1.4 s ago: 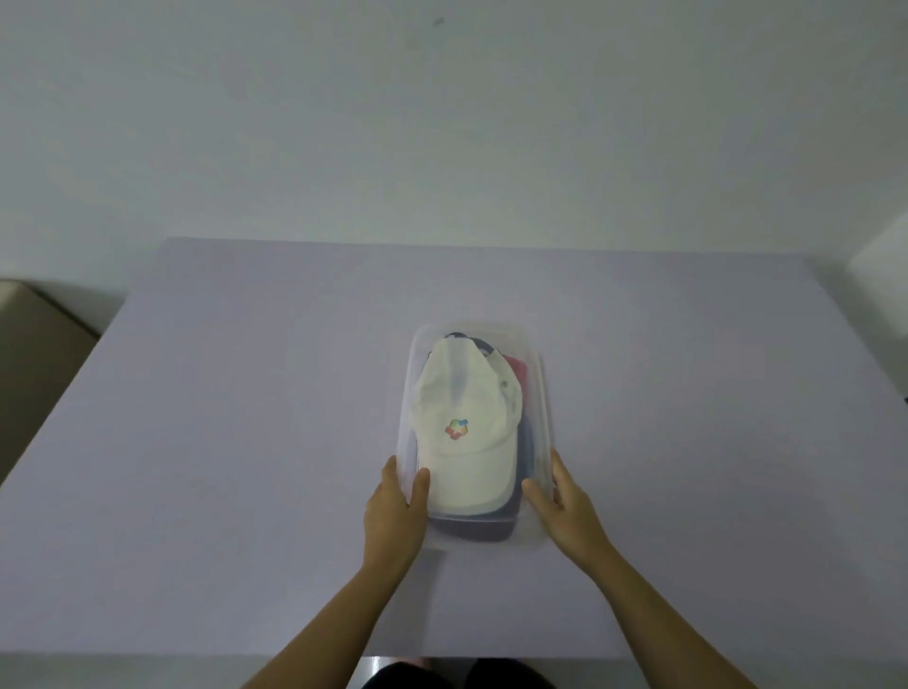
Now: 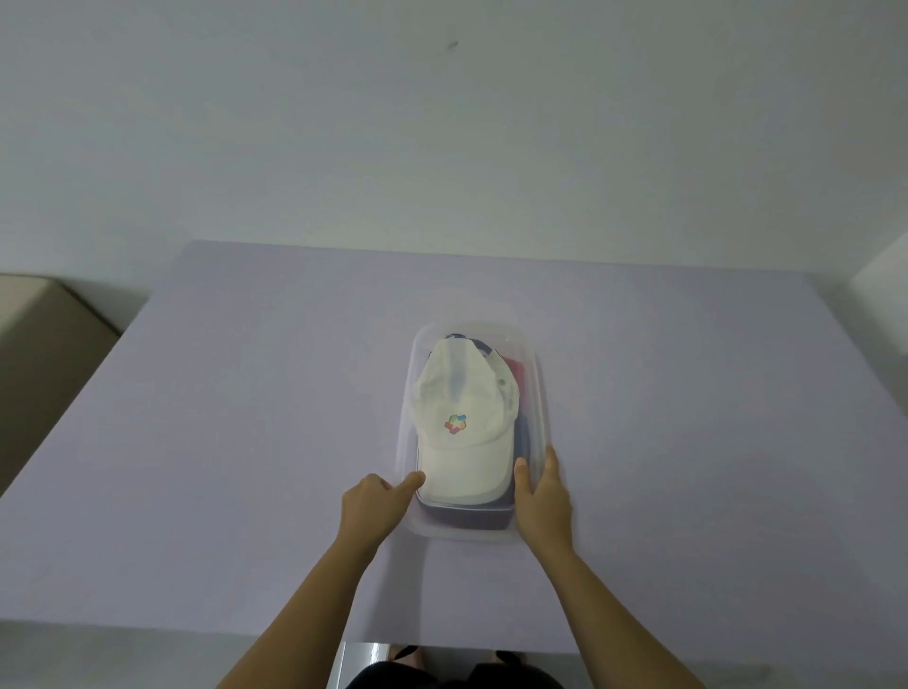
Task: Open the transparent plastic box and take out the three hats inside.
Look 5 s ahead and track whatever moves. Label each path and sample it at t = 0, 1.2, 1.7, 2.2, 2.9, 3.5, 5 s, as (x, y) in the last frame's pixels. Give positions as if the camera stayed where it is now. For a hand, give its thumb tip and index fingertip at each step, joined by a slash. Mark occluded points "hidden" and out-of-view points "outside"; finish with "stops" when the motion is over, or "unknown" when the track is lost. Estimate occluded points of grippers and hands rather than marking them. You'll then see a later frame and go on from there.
transparent plastic lid: (471, 428) (469, 428) (459, 408) (323, 412) (331, 430) stops
white cap with colorful logo: (464, 419) (464, 419) (464, 419) (464, 419) (464, 419) (446, 417) (586, 343)
left hand: (418, 472)/(386, 502) (419, 476)/(391, 494) (395, 442)/(378, 430) (255, 461)/(240, 438) (268, 477)/(250, 460) (375, 453)/(358, 432) (385, 467)/(376, 455)
right hand: (521, 460)/(550, 443) (519, 459)/(546, 445) (565, 444)/(549, 448) (531, 498)/(547, 449) (513, 493)/(529, 446) (446, 468)/(502, 438) (595, 379)/(627, 370)

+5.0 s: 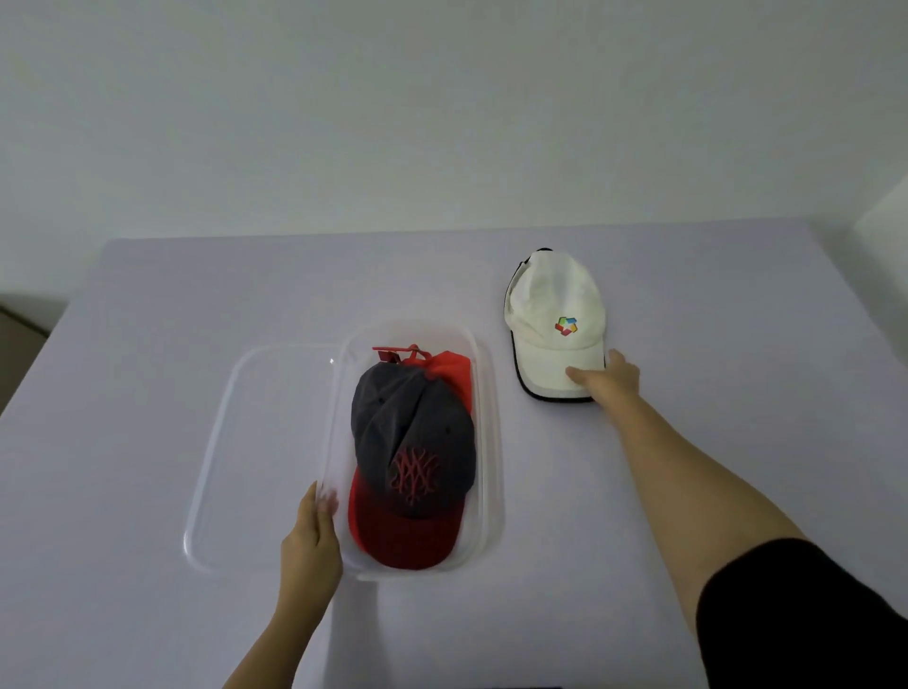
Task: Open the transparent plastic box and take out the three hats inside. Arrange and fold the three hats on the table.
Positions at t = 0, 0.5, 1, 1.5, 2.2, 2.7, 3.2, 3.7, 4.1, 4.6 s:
dark gray cap with maroon brim: (411, 462) (406, 462) (561, 410) (559, 483) (566, 469) (566, 469) (566, 469) (566, 469) (566, 469) (566, 487)
red cap with black patch: (447, 371) (447, 371) (447, 371) (447, 371) (401, 458) (381, 410) (706, 321) (705, 358) (697, 348) (694, 357)
left hand: (324, 499)/(319, 481) (320, 501)/(315, 483) (328, 496)/(324, 477) (324, 495)/(320, 476) (316, 498)/(315, 478) (315, 441)/(301, 415) (648, 335)/(632, 303) (680, 358)/(661, 349) (669, 350)/(633, 324) (565, 410)/(533, 391)
right hand: (565, 368)/(602, 353) (419, 394)/(437, 383) (640, 329)/(638, 345) (593, 403)/(606, 388) (392, 459)/(437, 394) (397, 398)/(425, 341) (731, 331)/(847, 280) (715, 346)/(757, 319) (714, 334)/(747, 310) (629, 442)/(619, 431)

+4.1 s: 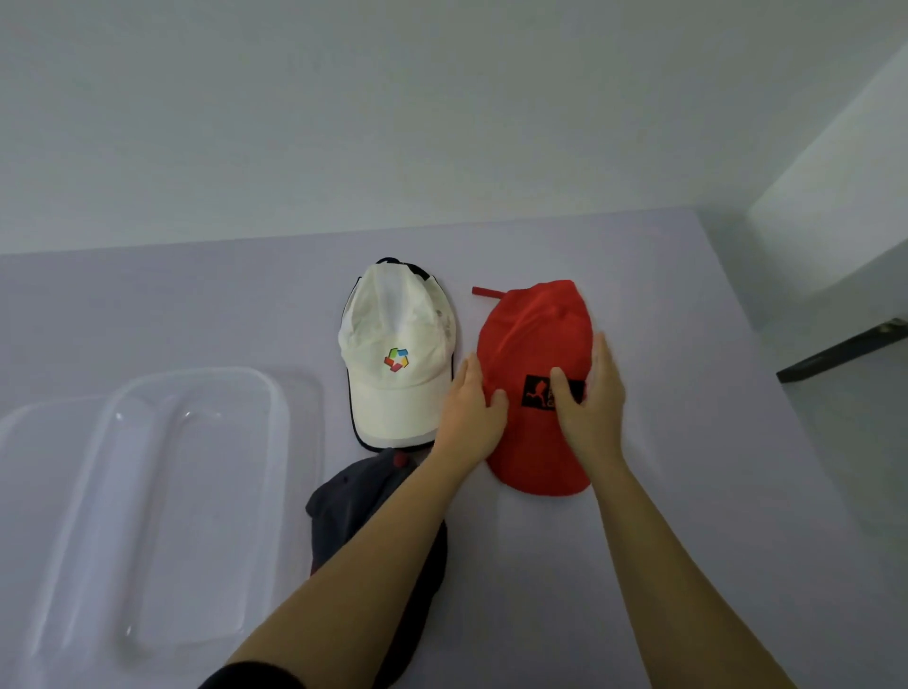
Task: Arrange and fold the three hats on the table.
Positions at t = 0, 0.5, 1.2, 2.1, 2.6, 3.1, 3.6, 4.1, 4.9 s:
dark gray cap with maroon brim: (372, 533) (372, 569) (385, 591) (380, 581) (405, 558) (388, 534) (404, 476) (386, 482) (390, 486)
left hand: (501, 392)/(472, 356) (363, 483)/(344, 450) (346, 485)/(336, 533) (277, 460)/(270, 520) (316, 454)/(350, 496) (278, 507)/(337, 512) (379, 575)/(357, 493) (363, 554)/(375, 517) (402, 590)/(370, 501)
right hand: (555, 369)/(598, 335) (440, 514)/(438, 495) (423, 504)/(444, 532) (443, 513)/(400, 518) (470, 519)/(431, 511) (442, 538)/(406, 509) (407, 565)/(425, 509) (393, 576)/(434, 489) (425, 570)/(411, 503)

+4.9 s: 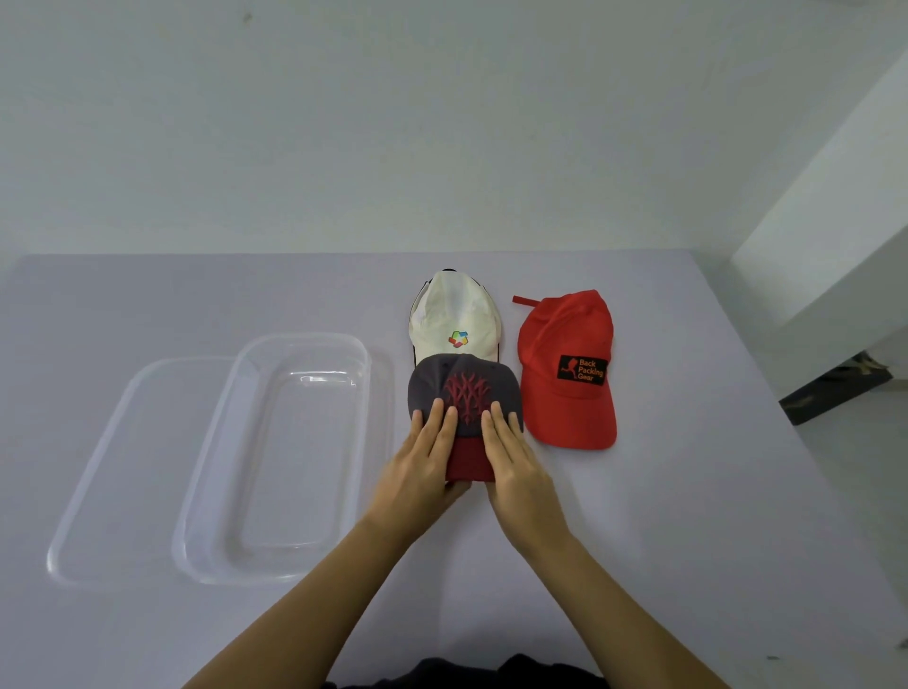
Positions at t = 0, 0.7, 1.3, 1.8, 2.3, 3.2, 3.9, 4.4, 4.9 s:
dark gray cap with maroon brim: (465, 409) (464, 388) (458, 378) (460, 376) (464, 384) (450, 479) (458, 493) (459, 498) (458, 479)
left hand: (478, 475)/(454, 414) (466, 441)/(437, 377) (448, 440)/(417, 380) (450, 435)/(433, 375) (457, 439)/(417, 373) (418, 554)/(422, 473) (400, 440)/(408, 455) (415, 429)/(415, 453) (441, 381)/(435, 378)
right hand: (487, 480)/(485, 414) (477, 447)/(505, 384) (489, 440)/(529, 375) (494, 439)/(519, 367) (486, 451)/(507, 380) (508, 546)/(492, 470) (496, 440)/(493, 451) (487, 442)/(495, 453) (554, 434)/(565, 397)

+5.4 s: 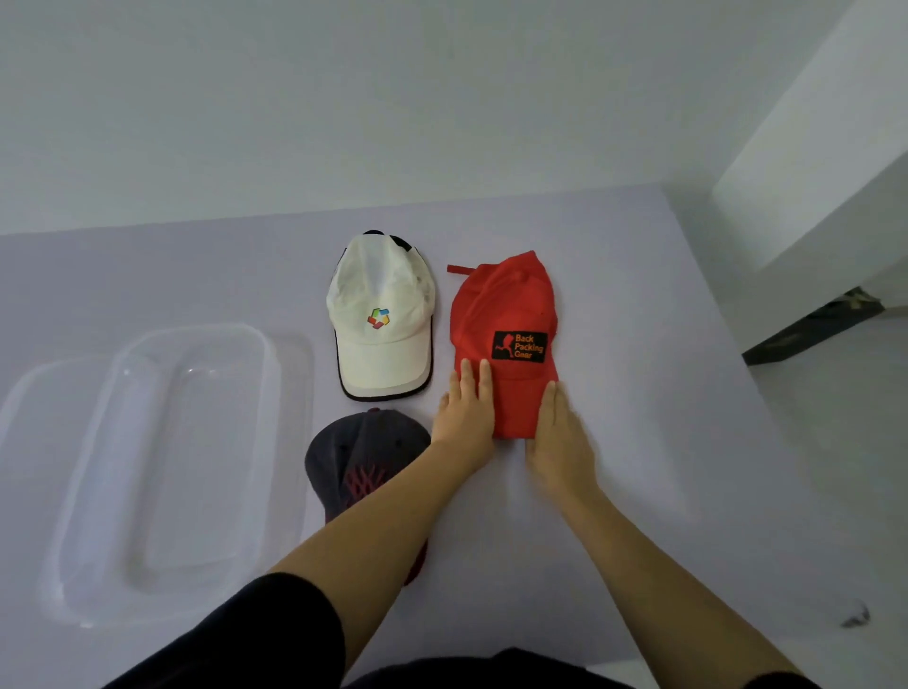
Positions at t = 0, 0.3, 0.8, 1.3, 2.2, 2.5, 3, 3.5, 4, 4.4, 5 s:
red cap with black patch: (505, 345) (513, 355) (533, 372) (526, 374) (489, 396) (510, 403) (504, 383) (509, 370) (511, 339) (503, 345) (527, 381)
left hand: (484, 421)/(478, 362) (488, 422)/(483, 376) (507, 427)/(481, 364) (489, 453)/(472, 380) (420, 392)/(450, 411) (446, 398)/(477, 423) (448, 385)/(483, 395) (473, 454)/(489, 386) (485, 385)/(479, 329) (475, 371)/(462, 316) (429, 405)/(436, 321)
right hand: (536, 442)/(555, 398) (553, 431)/(565, 396) (553, 441)/(548, 402) (572, 438)/(565, 390) (539, 465)/(551, 411) (561, 430)/(519, 430) (570, 405)/(528, 410) (574, 403)/(548, 388) (562, 383)/(576, 333) (552, 380)/(554, 343) (557, 455)/(573, 384)

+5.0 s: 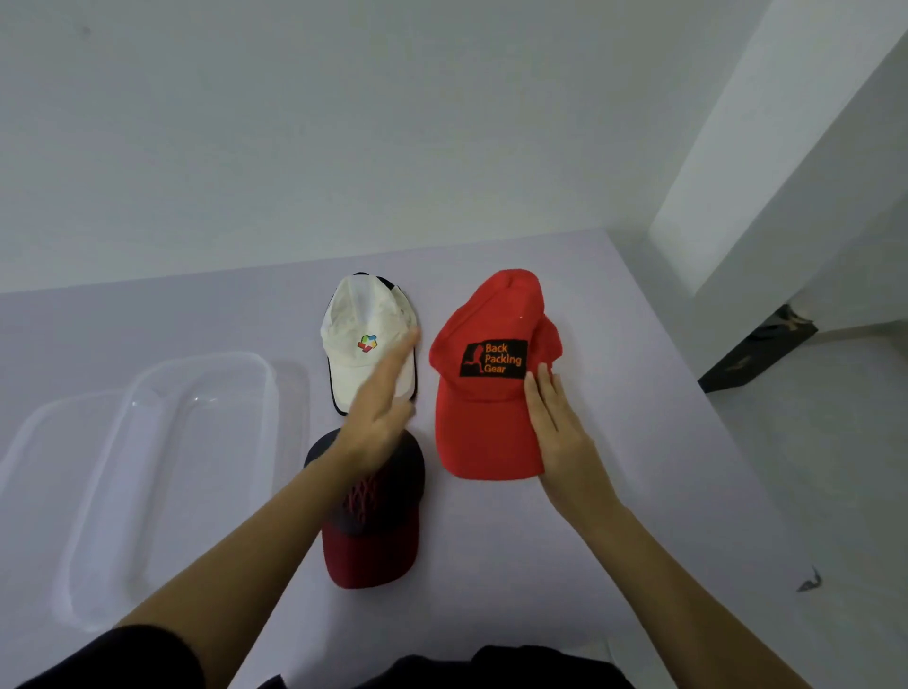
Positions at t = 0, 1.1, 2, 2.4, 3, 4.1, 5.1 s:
white cap with colorful logo: (369, 341) (369, 341) (369, 341) (369, 341) (369, 341) (369, 341) (351, 321)
red cap with black patch: (494, 372) (497, 443) (503, 450) (506, 454) (497, 446) stops
left hand: (414, 392)/(418, 325) (495, 330)/(495, 367) (458, 382)/(462, 407) (485, 383)/(486, 404) (445, 409)/(451, 404) (337, 380)/(346, 360) (333, 371)/(325, 325)
right hand: (525, 439)/(529, 369) (555, 359)/(514, 385) (527, 380)/(536, 409) (522, 387)/(523, 396) (560, 407)/(547, 402) (420, 356)/(415, 346) (376, 366)/(378, 337)

